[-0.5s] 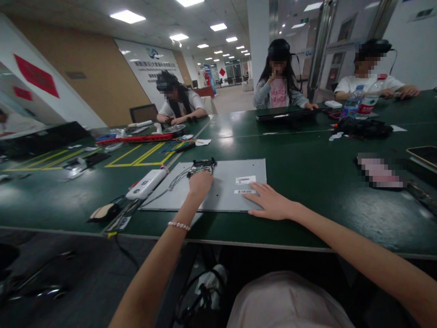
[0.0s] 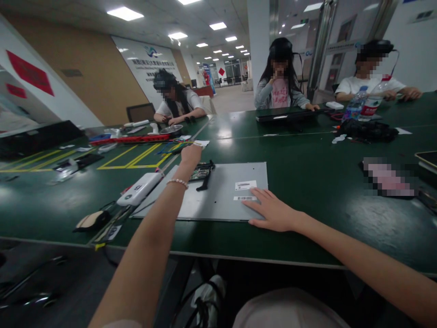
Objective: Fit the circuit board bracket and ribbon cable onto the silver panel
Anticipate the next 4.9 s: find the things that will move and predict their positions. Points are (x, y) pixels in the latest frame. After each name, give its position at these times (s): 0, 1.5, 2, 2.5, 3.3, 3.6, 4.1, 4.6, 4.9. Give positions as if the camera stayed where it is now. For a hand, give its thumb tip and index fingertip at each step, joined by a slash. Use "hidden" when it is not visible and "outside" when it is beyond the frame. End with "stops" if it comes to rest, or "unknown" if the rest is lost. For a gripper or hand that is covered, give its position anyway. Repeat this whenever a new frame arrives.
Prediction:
silver metal panel: (213, 190) (213, 190) (217, 193) (227, 192) (249, 193) (256, 193) (262, 193) (271, 194) (278, 195)
black circuit board bracket with wires: (201, 172) (201, 172) (201, 172) (209, 174) (229, 176) (233, 176) (238, 176) (247, 176) (251, 177)
white ribbon cable: (200, 146) (200, 162) stops
left hand: (199, 151)/(199, 153) (187, 159)/(189, 157) (171, 175)/(175, 177) (175, 175)/(177, 174) (183, 176)/(188, 175) (188, 176)/(193, 175) (192, 176)/(197, 178) (198, 176)/(205, 176) (202, 176)/(208, 173)
right hand: (250, 225)/(243, 203) (251, 222)/(244, 200) (272, 203)/(264, 185) (290, 168)/(286, 164) (304, 161)/(303, 158) (310, 158)/(310, 156) (316, 157)/(316, 156) (318, 159)/(322, 154) (318, 162)/(326, 155)

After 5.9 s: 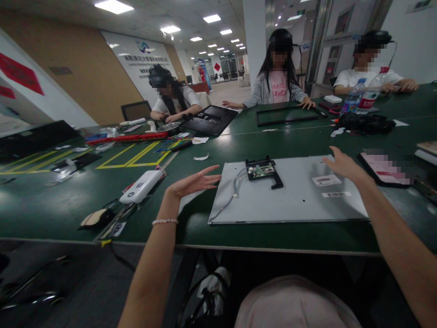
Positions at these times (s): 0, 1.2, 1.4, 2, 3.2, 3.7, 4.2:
black circuit board bracket with wires: (260, 170) (264, 168) (265, 168) (275, 170) (283, 178) stops
right hand: (322, 158)/(331, 147) (321, 165)/(323, 155) (321, 165)/(324, 156) (312, 164)/(313, 153) (295, 185)/(288, 159) stops

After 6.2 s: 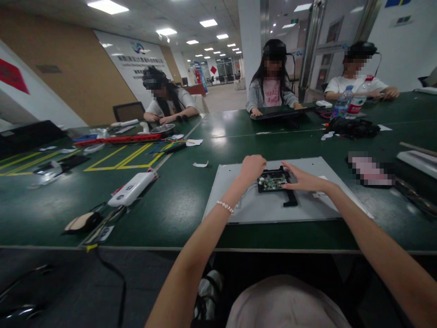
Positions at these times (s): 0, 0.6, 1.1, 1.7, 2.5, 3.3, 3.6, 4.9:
white ribbon cable: (201, 165) (201, 165) (201, 165) (201, 165) hidden (217, 165) (216, 165) (290, 184)
left hand: (262, 164)/(263, 165) (264, 169)/(265, 169) (252, 160)/(257, 158) (218, 167)/(215, 165) (218, 164)/(218, 161) (212, 165)/(211, 160) (211, 167)/(212, 163) (277, 182)/(283, 182)

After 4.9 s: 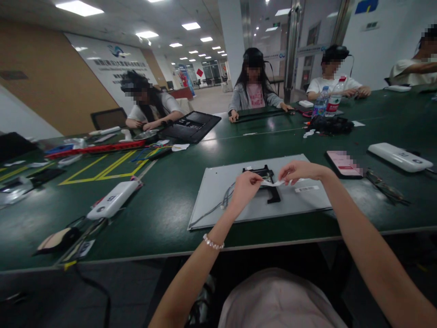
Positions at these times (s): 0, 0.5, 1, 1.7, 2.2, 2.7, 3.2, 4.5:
silver metal panel: (256, 190) (256, 190) (256, 190) (256, 190) (256, 190) (260, 189) (258, 190) (238, 192)
black circuit board bracket with wires: (258, 178) (258, 178) (258, 178) (258, 178) (258, 178) (258, 178) (258, 178) (235, 183)
white ribbon cable: (271, 183) (276, 189) (276, 190) (274, 189) (281, 188) (281, 188) (281, 188) (258, 191)
left hand: (259, 182)/(264, 181) (262, 191)/(269, 192) (268, 193)/(272, 194) (264, 191)/(266, 193) (238, 166)/(240, 168) (219, 178)/(213, 178) (221, 178)/(213, 177) (210, 179)/(205, 179)
right hand: (284, 183)/(280, 182) (287, 190)/(283, 191) (282, 189)/(283, 193) (287, 191)/(288, 193) (292, 166)/(294, 171) (309, 162)/(311, 163) (303, 162)/(303, 162) (285, 167)/(284, 166)

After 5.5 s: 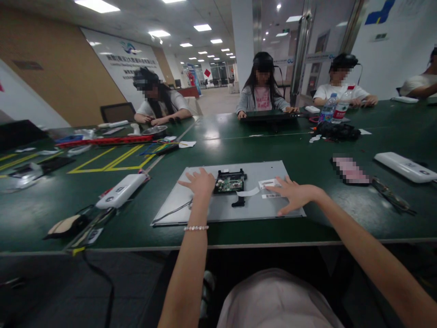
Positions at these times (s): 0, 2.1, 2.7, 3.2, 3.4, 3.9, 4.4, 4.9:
silver metal panel: (232, 192) (223, 194) (224, 193) (214, 193) (211, 192) (206, 192) (202, 192) (201, 192)
black circuit board bracket with wires: (229, 183) (220, 186) (219, 186) (211, 185) (208, 185) (205, 185) (200, 185) (198, 186)
white ribbon cable: (248, 193) (238, 195) (237, 195) (227, 195) (224, 195) (220, 195) (216, 194) (213, 195)
left hand: (208, 175)/(203, 171) (183, 183)/(180, 183) (219, 211)/(213, 199) (219, 206)/(199, 195) (222, 205)/(199, 194) (222, 208)/(199, 194) (217, 208)/(195, 195) (216, 209)/(194, 198)
right hand: (280, 219)/(267, 187) (267, 221)/(258, 191) (265, 209)/(259, 187) (260, 205)/(251, 187) (259, 207)/(250, 190) (261, 203)/(252, 193) stops

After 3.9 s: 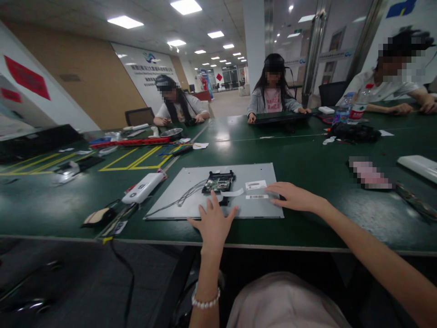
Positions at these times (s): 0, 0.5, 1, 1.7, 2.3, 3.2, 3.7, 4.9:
silver metal panel: (220, 190) (216, 190) (215, 190) (214, 190) stops
left hand: (234, 206)/(213, 192) (230, 206)/(209, 192) (228, 206)/(208, 195) (226, 206)/(206, 196) (224, 206)/(206, 196) (216, 209)/(210, 202) stops

